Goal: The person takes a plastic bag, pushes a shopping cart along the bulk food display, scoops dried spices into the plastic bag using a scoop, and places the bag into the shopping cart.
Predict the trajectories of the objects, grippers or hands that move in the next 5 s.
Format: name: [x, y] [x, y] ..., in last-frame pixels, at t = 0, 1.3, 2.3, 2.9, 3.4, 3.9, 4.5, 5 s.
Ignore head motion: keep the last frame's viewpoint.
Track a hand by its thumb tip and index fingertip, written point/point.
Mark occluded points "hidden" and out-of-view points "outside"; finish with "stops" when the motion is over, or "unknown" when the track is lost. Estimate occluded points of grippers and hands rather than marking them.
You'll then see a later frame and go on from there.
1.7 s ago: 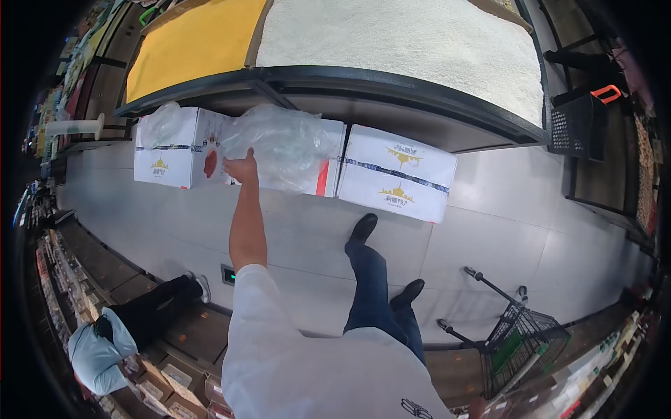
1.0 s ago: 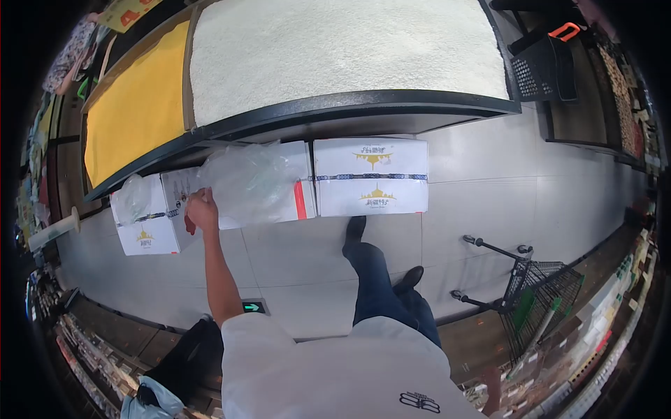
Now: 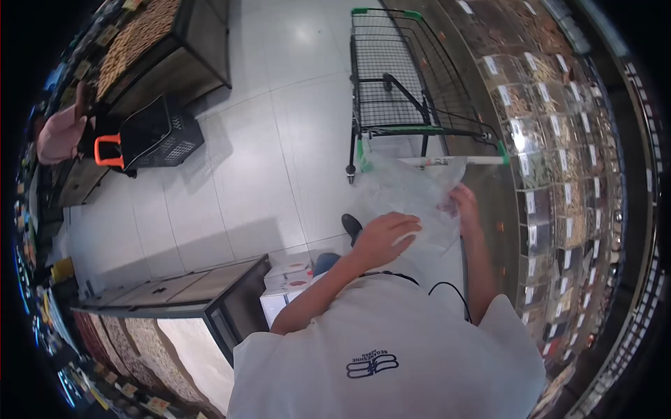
clear plastic bag: [411, 201] [436, 182] [537, 242] [556, 229] [538, 212] [560, 230] [559, 217] [565, 215]
left hand: [407, 236]/[410, 225] [382, 147]/[383, 147] [538, 199]/[534, 203] [552, 184]/[549, 187] [548, 166]/[545, 169] [578, 188]/[574, 190] [580, 173]/[575, 172] [495, 170]/[500, 152]
right hand: [448, 192]/[442, 184] [499, 183]/[498, 169] [556, 271]/[552, 271] [573, 266]/[569, 265] [559, 254]/[554, 253] [571, 272]/[566, 268] [574, 259]/[571, 254] [582, 238]/[580, 229]

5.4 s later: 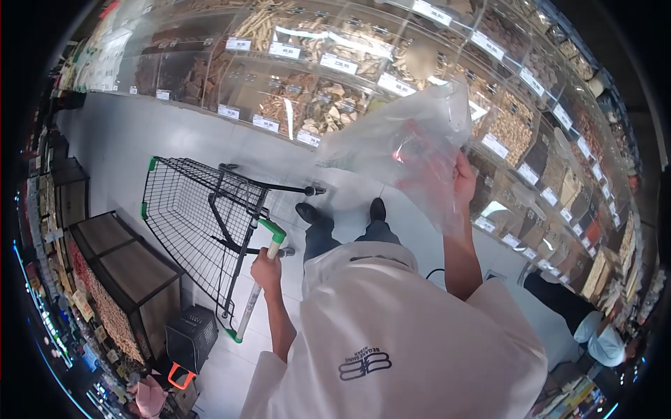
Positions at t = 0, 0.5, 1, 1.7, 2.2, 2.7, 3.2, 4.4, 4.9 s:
clear plastic bag: [401, 145] [217, 113] [172, 56] [218, 27] [166, 50] [160, 55] [159, 56] [154, 53] [157, 60]
shopping cart with green trim: [208, 230] [174, 226] [161, 214] [131, 178] stops
clear plastic bin lid: [181, 75] [181, 75] [181, 75] [181, 75] [184, 16] [165, 12] stops
left hand: [275, 253]/[269, 257] [217, 252]/[214, 257] [186, 245]/[185, 244] [140, 81]/[144, 88] [162, 5]/[170, 9] [160, 70]/[164, 75] [148, 66]/[155, 68] stops
right hand: [458, 152]/[437, 137] [261, 90]/[241, 87] [198, 21]/[188, 24] [223, 22]/[228, 5] [157, 43]/[173, 37] [148, 30]/[151, 33] [173, 21]/[174, 30] [153, 25]/[160, 28] [168, 27]/[171, 29]

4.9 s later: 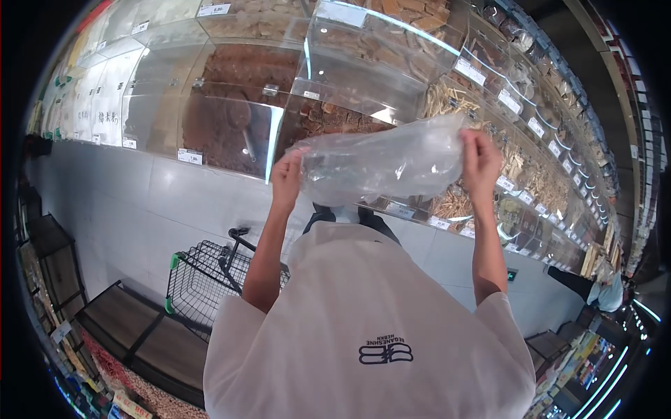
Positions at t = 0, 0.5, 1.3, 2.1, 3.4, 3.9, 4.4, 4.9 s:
clear plastic bag: [383, 162] [394, 162] [392, 167] [391, 159] [387, 160] [375, 160] [391, 136] [338, 193]
left hand: [298, 152]/[310, 151] [301, 148]/[313, 149] [308, 145]/[322, 149] [302, 147]/[314, 148] [318, 148]/[326, 151] [305, 163]/[315, 166] [322, 150]/[329, 150] [312, 245]/[316, 238]
right hand: [458, 139]/[454, 141] [476, 133]/[470, 134] [456, 156]/[454, 164] [468, 155]/[461, 158] [437, 184]/[439, 196] [431, 158]/[422, 174] [412, 193]/[414, 188] [431, 48]/[445, 30]

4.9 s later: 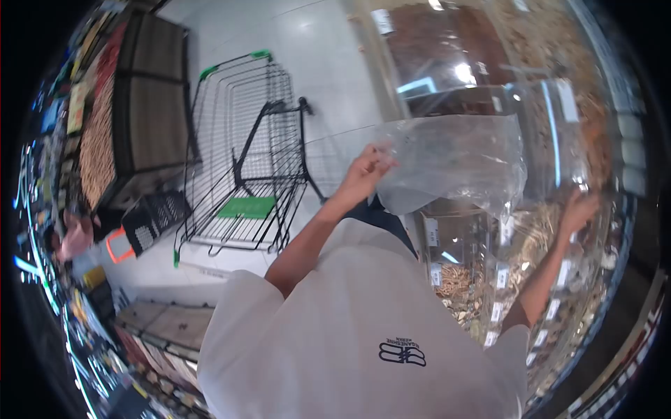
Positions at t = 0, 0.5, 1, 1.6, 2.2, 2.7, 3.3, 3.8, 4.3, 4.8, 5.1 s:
clear plastic bag: [451, 162] [273, 194] [189, 209] [199, 236] [225, 299] [215, 270] [162, 171] [142, 85] [156, 25] outside outside
shopping cart with green trim: [241, 157] [241, 157] [241, 157] [241, 157] [230, 165] [227, 156] [213, 90] [207, 35] outside outside outside
clear plastic bin lid: [545, 141] [562, 136] [470, 141] [486, 120] stops
left hand: [389, 163]/[396, 164] [234, 221]/[243, 218] [191, 257]/[198, 252] [231, 276]/[239, 267] [213, 277]/[208, 274] [204, 268]/[203, 264] [152, 172]/[152, 171] [137, 81]/[139, 80] [153, 19]/[154, 18] outside outside
right hand: [577, 184]/[593, 188] [594, 154]/[602, 152] [447, 163]/[454, 161] [264, 283]/[238, 257] [232, 322]/[236, 318] [228, 285]/[225, 276] [168, 190]/[168, 184] [139, 98]/[143, 93] [147, 33]/[154, 32] outside outside

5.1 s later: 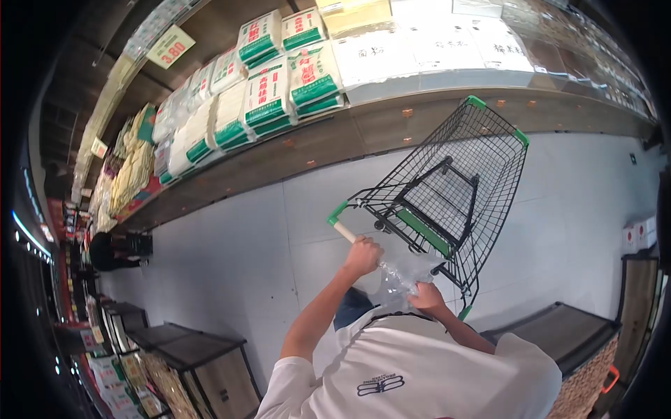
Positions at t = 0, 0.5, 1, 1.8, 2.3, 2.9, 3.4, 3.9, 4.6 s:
clear plastic bag: [404, 274] [325, 204] [319, 168] [418, 99] [484, 76] [525, 72] [547, 75] [561, 70] [570, 65]
shopping cart with green trim: [449, 189] [379, 134] [384, 104] [455, 54] [507, 45] [537, 45] [553, 49] [564, 48] [572, 45]
left hand: [374, 259]/[375, 259] [305, 183]/[306, 183] [300, 141]/[300, 139] [386, 77]/[388, 75] [456, 52]/[452, 51] [502, 49]/[501, 48] [525, 51]/[524, 51] [540, 50]/[540, 50] [552, 46]/[552, 45]
right hand: [410, 297]/[415, 289] [317, 225]/[330, 224] [313, 182]/[325, 183] [412, 109]/[424, 110] [481, 82]/[490, 86] [526, 77]/[533, 80] [548, 79]/[553, 81] [563, 74]/[567, 76] [572, 67]/[575, 69]

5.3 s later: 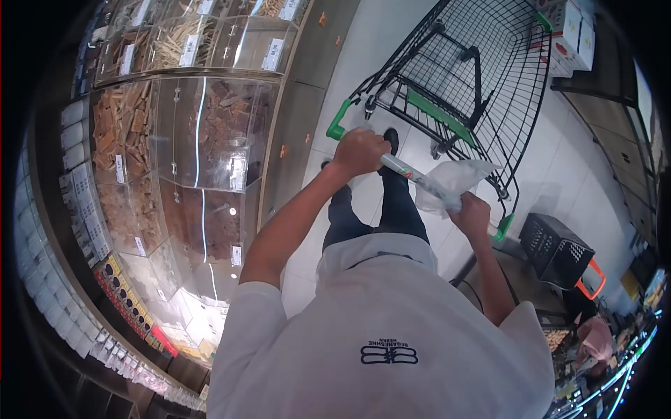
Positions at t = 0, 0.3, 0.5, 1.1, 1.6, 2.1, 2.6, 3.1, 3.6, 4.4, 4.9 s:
clear plastic bag: [451, 185] [463, 145] [472, 131] [491, 105] [547, 85] [586, 75] [589, 73] outside hidden outside [346, 50]
shopping cart with green trim: [461, 82] [487, 57] [502, 45] [512, 1] outside outside hidden hidden hidden hidden hidden
left hand: [381, 155]/[380, 153] [394, 110]/[396, 107] [402, 93]/[406, 88] [434, 60]/[431, 57] [504, 40]/[505, 37] [552, 36]/[554, 34] [557, 29]/[562, 25] outside outside outside [360, 76]/[359, 78]
right hand: [449, 209]/[460, 200] [463, 171]/[477, 167] [473, 158]/[485, 153] [494, 131]/[507, 128] [551, 106]/[560, 103] [590, 92]/[592, 89] [593, 85]/[592, 81] outside unknown

